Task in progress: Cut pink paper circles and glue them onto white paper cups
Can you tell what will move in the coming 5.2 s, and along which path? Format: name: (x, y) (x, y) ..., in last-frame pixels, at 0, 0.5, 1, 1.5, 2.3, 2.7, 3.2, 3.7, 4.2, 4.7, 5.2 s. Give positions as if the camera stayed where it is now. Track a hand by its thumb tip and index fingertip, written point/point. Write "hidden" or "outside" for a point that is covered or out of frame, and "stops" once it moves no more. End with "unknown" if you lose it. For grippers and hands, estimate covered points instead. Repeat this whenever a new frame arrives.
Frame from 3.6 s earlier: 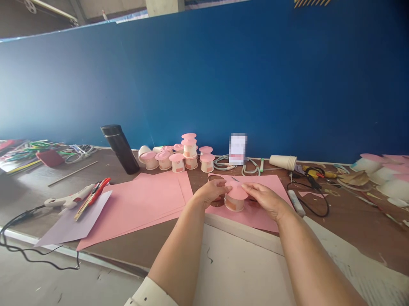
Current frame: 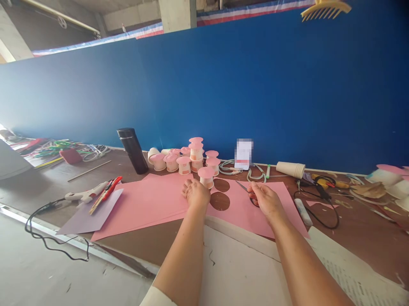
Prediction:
white paper cup topped with pink circle: (206, 177) (204, 176) (202, 173) stops
black-handled scissors: (250, 194) (250, 194) (250, 194) (250, 194) (250, 194) (252, 195) (253, 195) (281, 187) (284, 189) (279, 190) (282, 192)
left hand: (207, 187)/(197, 184) (209, 192)/(208, 189) (205, 189)/(205, 185) (203, 191)/(204, 182) (216, 198)/(218, 199) (215, 199)/(217, 201) (217, 199)/(217, 201) (217, 199)/(217, 201) (218, 198)/(217, 199) (218, 198)/(217, 199) (227, 188)/(228, 190)
right hand: (251, 181)/(249, 190) (245, 185)/(246, 192) (243, 188)/(243, 192) (241, 191)/(242, 194) (264, 185)/(263, 183) (257, 198)/(256, 194) (256, 198)/(260, 197) (279, 187)/(287, 187) (283, 188)/(289, 189) (287, 186)/(287, 187) (292, 173)/(294, 180)

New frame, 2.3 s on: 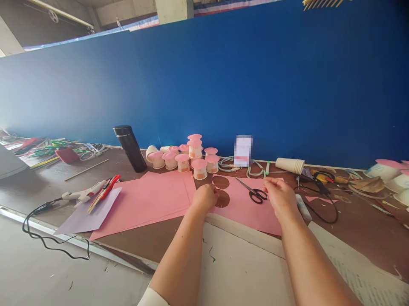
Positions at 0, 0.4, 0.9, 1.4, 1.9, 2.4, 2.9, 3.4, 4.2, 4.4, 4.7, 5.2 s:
black-handled scissors: (253, 192) (252, 191) (252, 192) (281, 183) (283, 185) (278, 187) stops
plain white paper cup: hidden hidden hidden hidden hidden hidden hidden (300, 166) (303, 167) (304, 167) (317, 157) (231, 171)
left hand: (215, 195)/(217, 196) (215, 196)/(216, 198) (216, 196)/(216, 198) (217, 196)/(216, 198) (217, 196)/(216, 197) (218, 195)/(217, 196) (226, 185)/(227, 187) (230, 190)/(231, 194) (231, 190)/(233, 192) (230, 188)/(233, 191) (227, 187)/(230, 189) (240, 181)/(230, 170)
right hand: (264, 182)/(262, 180) (256, 195)/(256, 191) (255, 195)/(259, 194) (278, 183)/(287, 183) (282, 184)/(289, 185) (287, 182)/(286, 183) (292, 169)/(293, 176) (299, 170)/(296, 168) unknown

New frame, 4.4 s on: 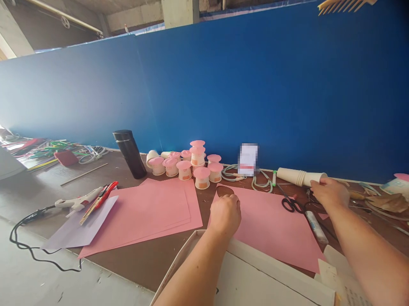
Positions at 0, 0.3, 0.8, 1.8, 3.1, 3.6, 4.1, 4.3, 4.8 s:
plain white paper cup: (315, 180) (332, 171) (237, 184) (222, 185) (222, 189) (222, 191) (224, 200) (227, 201) (231, 202)
left hand: (235, 202)/(237, 205) (232, 200)/(235, 202) (247, 196)/(236, 182) (229, 188)/(219, 185) (230, 193)/(220, 192) (229, 196)/(219, 194) (233, 205)/(222, 200) (237, 208)/(224, 201) (240, 211)/(228, 203)
right hand: (313, 182)/(314, 183) (334, 174)/(330, 171) (246, 193)/(249, 191) (269, 194)/(271, 190) (243, 217)/(247, 205) (237, 226)/(256, 202) (241, 244)/(258, 215) (239, 246)/(258, 221) (244, 241)/(256, 221)

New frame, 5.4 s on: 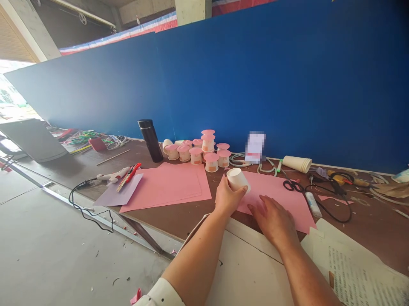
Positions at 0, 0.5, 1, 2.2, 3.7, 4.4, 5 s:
plain white paper cup: (238, 180) (230, 177) (246, 191) (248, 199) stops
left hand: (246, 188)/(235, 181) (237, 182)/(228, 179) (251, 203)/(243, 189) (239, 184)/(240, 187) (242, 190)/(246, 194) (241, 190)/(246, 193) (237, 183)/(241, 187)
right hand: (253, 205)/(261, 196) (263, 209)/(264, 198) (265, 209)/(264, 198) (267, 206)/(263, 193) stops

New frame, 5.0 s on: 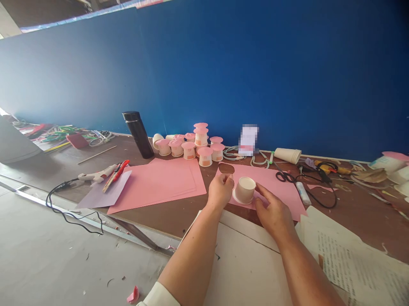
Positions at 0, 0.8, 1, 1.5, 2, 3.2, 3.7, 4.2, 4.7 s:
plain white paper cup: (245, 190) (246, 189) (246, 189) (245, 187) (245, 186) (246, 176) stops
left hand: (231, 176)/(235, 181) (253, 191)/(245, 174) (252, 192)/(245, 174) (250, 191)/(245, 174) (248, 190)/(244, 173) (249, 180)/(246, 166) (253, 179)/(244, 162) (228, 178)/(230, 173) (228, 181)/(230, 177)
right hand: (260, 197)/(255, 183) (264, 188)/(258, 178) unknown

